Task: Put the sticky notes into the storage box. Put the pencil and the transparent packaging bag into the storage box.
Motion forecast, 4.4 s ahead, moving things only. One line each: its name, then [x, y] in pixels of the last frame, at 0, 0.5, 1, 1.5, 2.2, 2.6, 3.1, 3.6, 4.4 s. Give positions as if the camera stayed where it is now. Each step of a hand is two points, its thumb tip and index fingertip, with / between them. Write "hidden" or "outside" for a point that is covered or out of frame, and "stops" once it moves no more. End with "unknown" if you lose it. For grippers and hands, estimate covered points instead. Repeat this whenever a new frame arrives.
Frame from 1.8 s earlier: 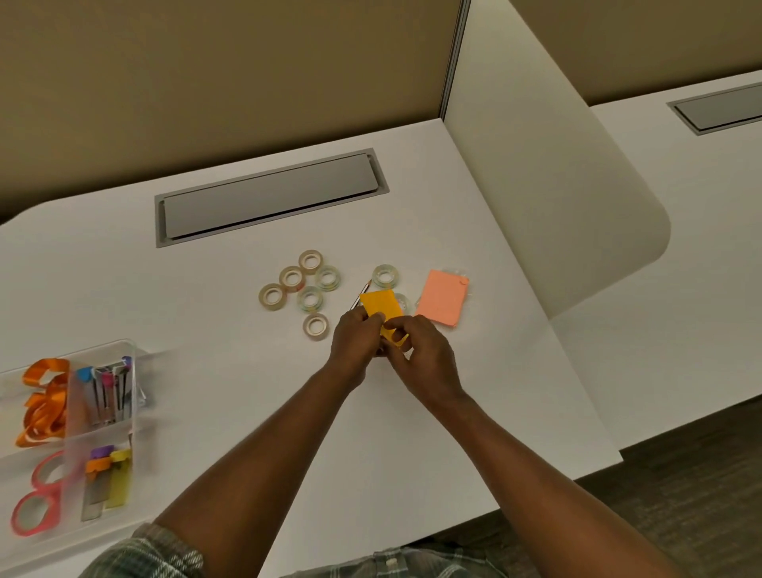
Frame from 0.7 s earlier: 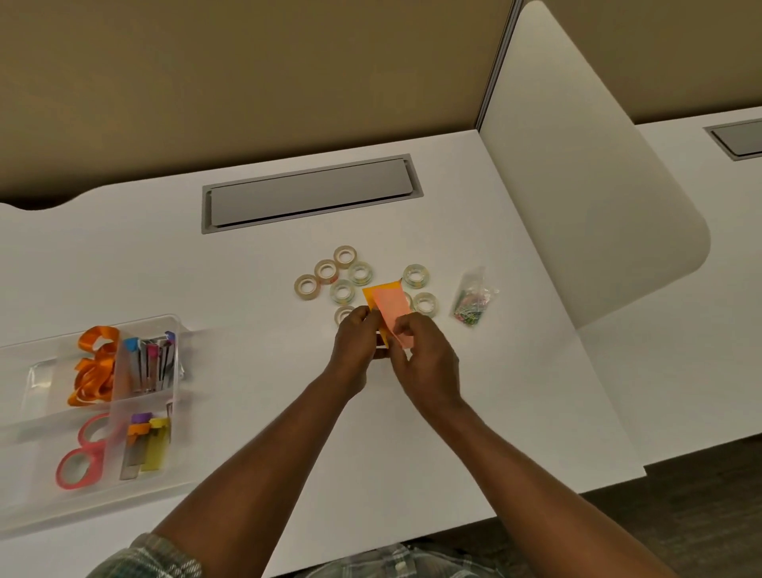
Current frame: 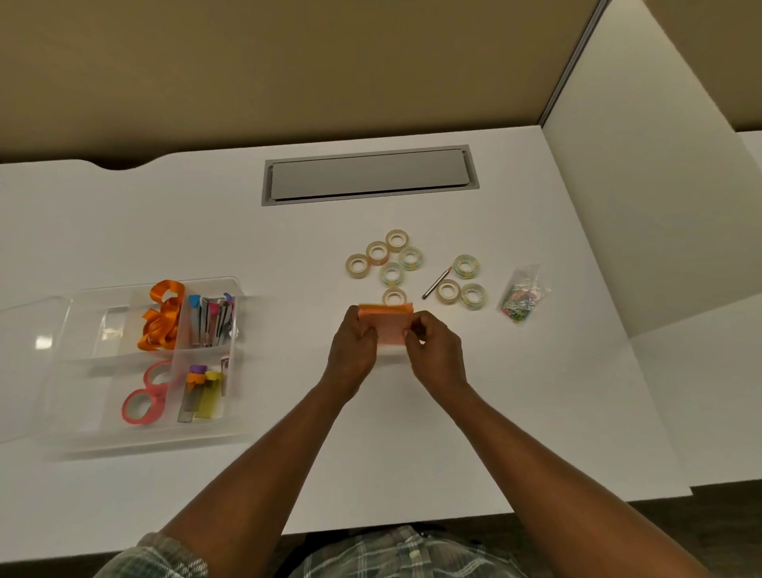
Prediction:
pink sticky note pad: [388, 327] [378, 347] [358, 339] [222, 322] [97, 318] [99, 324] [115, 333] stops
orange sticky note pad: [386, 309] [375, 335] [351, 313] hidden hidden [76, 298] hidden hidden hidden
left hand: [365, 332]/[374, 318] [358, 347]/[361, 339] [330, 343]/[334, 337] [186, 331]/[192, 326] [55, 334]/[61, 321] [65, 332]/[51, 320] [89, 322]/[76, 308] [189, 293]/[183, 277] [346, 317]/[341, 301]
right hand: [411, 333]/[406, 325] [401, 344]/[393, 339] [385, 338]/[379, 333] [239, 326]/[246, 316] [106, 335]/[120, 318] [92, 328]/[114, 308] [116, 320]/[134, 304] [213, 295]/[223, 286] [416, 315]/[423, 296]

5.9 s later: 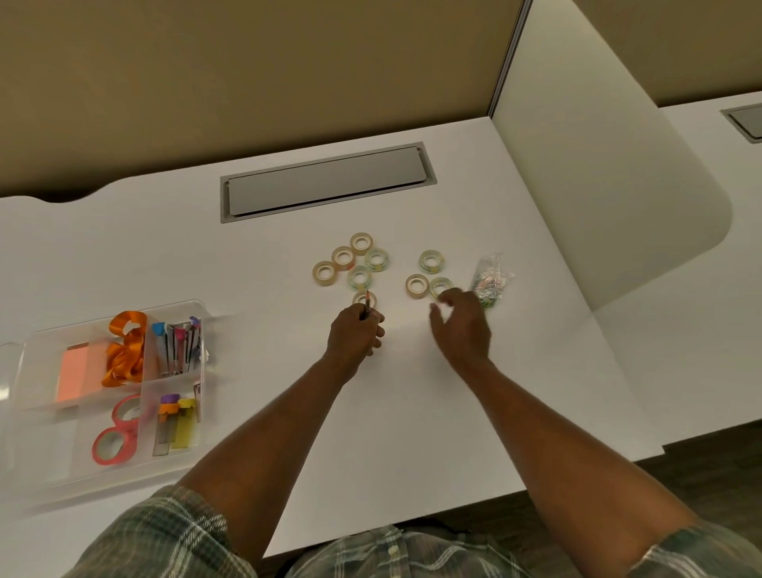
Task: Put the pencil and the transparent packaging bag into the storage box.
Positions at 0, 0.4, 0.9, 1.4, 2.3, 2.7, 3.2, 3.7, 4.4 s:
pencil: [367, 307] [359, 313] [353, 294] [309, 290] [132, 326] [47, 344] [38, 347] [56, 342] hidden
transparent bag of clips: [489, 281] [487, 277] [440, 241] [322, 251] [148, 340] [86, 361] [75, 364] [85, 358] [82, 355]
left hand: [372, 316]/[381, 321] [365, 325]/[374, 330] [352, 308]/[367, 306] [287, 240]/[323, 265] [122, 313]/[137, 335] [34, 343]/[40, 365] [23, 358]/[40, 359] [48, 351]/[48, 347] [74, 372]/[74, 364]
right hand: [435, 307]/[442, 301] [485, 284]/[501, 296] [454, 238]/[459, 243] [331, 247]/[331, 250] [101, 309]/[113, 297] [61, 322]/[66, 327] [49, 342]/[54, 334] [42, 390]/[61, 365] [66, 383]/[65, 364]

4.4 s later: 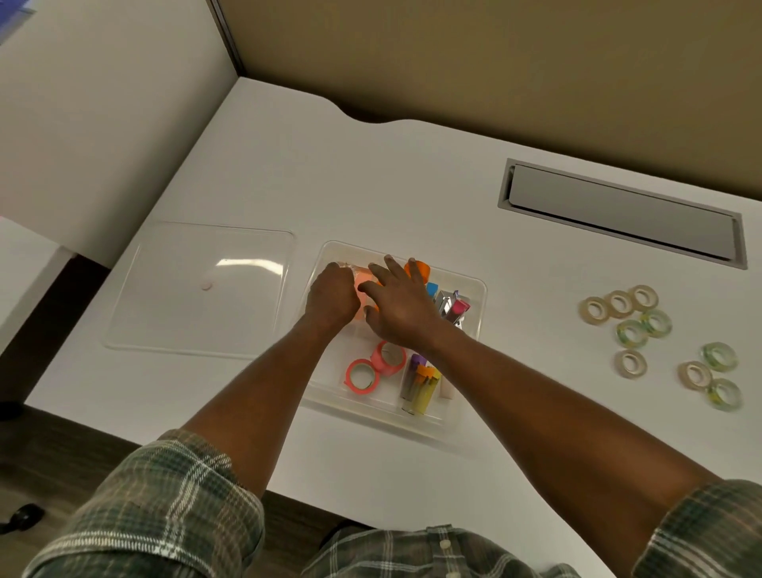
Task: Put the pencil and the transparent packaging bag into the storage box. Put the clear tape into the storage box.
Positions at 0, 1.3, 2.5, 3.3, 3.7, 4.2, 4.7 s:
transparent bag of clips: [357, 279] [337, 283] stops
tan clear tape roll: [630, 364] [630, 364] [601, 382] [366, 322] [327, 336] [326, 343] [325, 349]
tan clear tape roll: [694, 375] [694, 375] [647, 387] [412, 323] [345, 331] [336, 333] [327, 334]
left hand: [353, 292]/[350, 284] [638, 403]/[637, 375] [620, 394]/[613, 364] [380, 336]/[366, 309] [333, 357]/[322, 319] [381, 346]/[365, 311] [557, 359]/[553, 323]
right hand: [363, 306]/[358, 285] [668, 414]/[683, 383] [653, 392]/[660, 376] [401, 341]/[409, 309] [340, 346]/[340, 308] [380, 344]/[390, 300] [580, 369]/[596, 336]

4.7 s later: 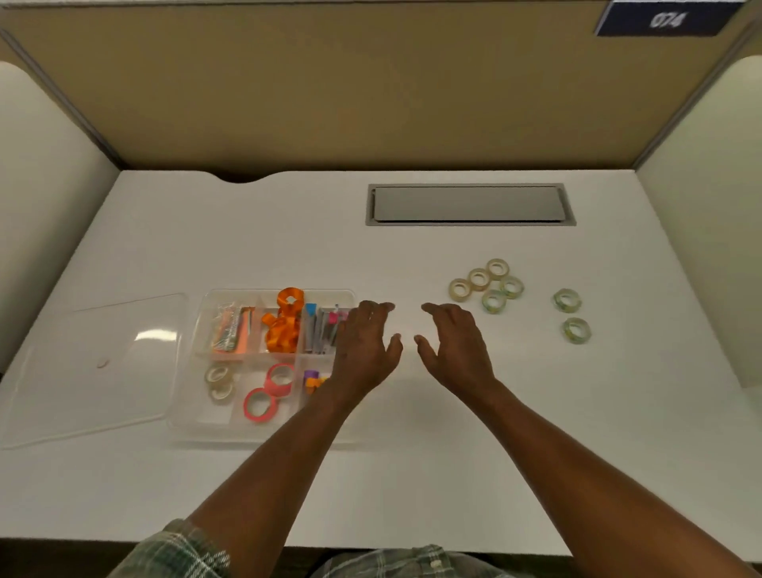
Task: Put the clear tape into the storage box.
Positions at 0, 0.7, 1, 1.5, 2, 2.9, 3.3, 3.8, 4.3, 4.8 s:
greenish clear tape roll: [567, 300] [567, 300] [567, 299] [547, 343] [476, 346] [234, 367] [207, 389] [208, 397] [210, 405] [210, 405]
greenish clear tape roll: [576, 330] [576, 330] [577, 340] [585, 362] [519, 352] [273, 340] [223, 369] [220, 371] stops
left hand: [404, 336]/[396, 308] [553, 343]/[549, 314] [565, 333]/[569, 297] [554, 347]/[546, 335] [480, 356]/[475, 324] [239, 381]/[222, 355] [207, 408]/[190, 385] [229, 387]/[212, 364] [359, 328]/[348, 303] [473, 319]/[463, 290]
right hand: [426, 339]/[435, 309] [568, 362]/[587, 326] [578, 367]/[586, 343] [582, 365]/[591, 365] [510, 355]/[517, 338] [255, 352]/[264, 324] [201, 385]/[201, 353] [226, 370]/[227, 338] [368, 325]/[370, 299] [490, 323]/[500, 297]

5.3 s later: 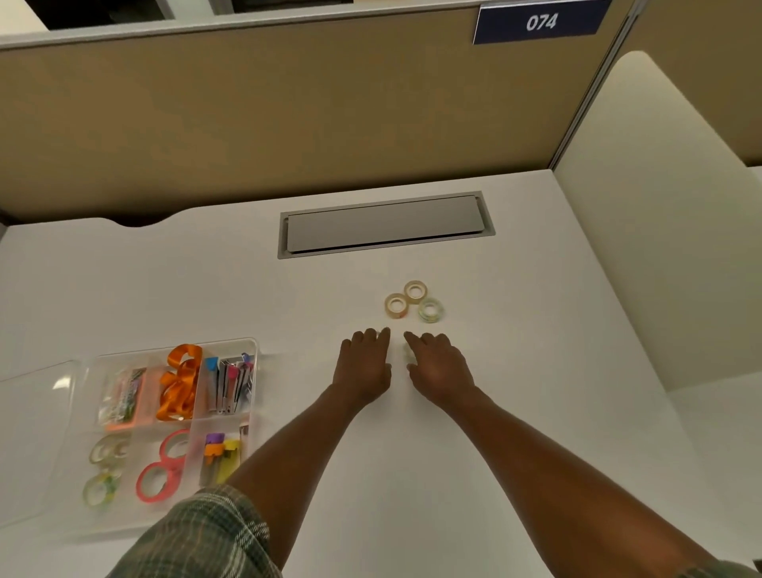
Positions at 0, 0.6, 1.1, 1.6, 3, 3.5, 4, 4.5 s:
tan clear tape roll: [376, 347] [376, 382] [284, 369] [122, 441] [95, 492] stops
greenish clear tape roll: [411, 352] [403, 377] [303, 352] [124, 415] hidden hidden hidden hidden
tan clear tape roll: [396, 305] [396, 305] [396, 305] [396, 305] [396, 305] [396, 305] [392, 319] [389, 354]
greenish clear tape roll: [430, 310] [430, 310] [430, 310] [430, 310] [430, 310] [430, 310] [430, 315] [426, 337]
left hand: [387, 365]/[384, 329] [360, 392]/[366, 370] [274, 390]/[263, 357] [110, 464]/[93, 435] [315, 380]/[308, 352] [404, 361]/[399, 319] [399, 353]/[397, 323] [381, 369]/[379, 352]
right hand: [410, 364]/[409, 333] [401, 387]/[404, 363] [282, 371]/[289, 339] [101, 442]/[106, 400] [336, 375]/[343, 355] [425, 352]/[440, 314] [427, 346]/[436, 319] [420, 347]/[425, 326]

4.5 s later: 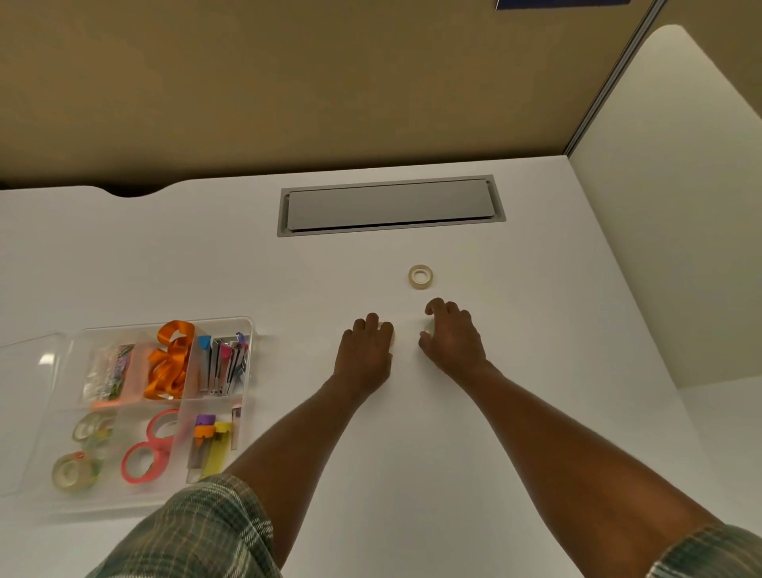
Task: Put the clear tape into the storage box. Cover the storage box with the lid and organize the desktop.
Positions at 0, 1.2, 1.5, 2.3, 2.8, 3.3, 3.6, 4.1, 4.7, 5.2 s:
tan clear tape roll: [391, 340] [331, 374] [258, 379] [92, 454] hidden hidden hidden hidden hidden hidden
greenish clear tape roll: [430, 324] [382, 340] [293, 375] [86, 433] hidden hidden hidden hidden hidden hidden
tan clear tape roll: [420, 277] [372, 327] [280, 340] [66, 431] hidden hidden hidden hidden hidden hidden
clear compartment storage box: [149, 410] [149, 410] [149, 410] [149, 410] [149, 410] [165, 406] [217, 397] [283, 377] stops
clear plastic lid: [24, 411] [24, 411] [24, 411] [24, 411] [24, 411] [24, 411] [24, 411] [24, 411] [24, 411] [84, 406]
left hand: [383, 355]/[380, 337] [329, 392]/[315, 383] [255, 398]/[241, 386] [79, 479]/[60, 472] [45, 464]/[25, 451] [45, 456]/[58, 438] [109, 440]/[121, 422] [181, 404]/[185, 400] [50, 463]/[37, 461] [116, 422]/[110, 417]
right hand: [424, 334]/[429, 312] [365, 342]/[371, 335] [266, 354]/[271, 350] [42, 434]/[60, 413] [61, 419]/[73, 388] [244, 373]/[265, 353] [308, 369]/[315, 346] [365, 356]/[377, 336] [326, 359]/[369, 330] [327, 358]/[369, 329]

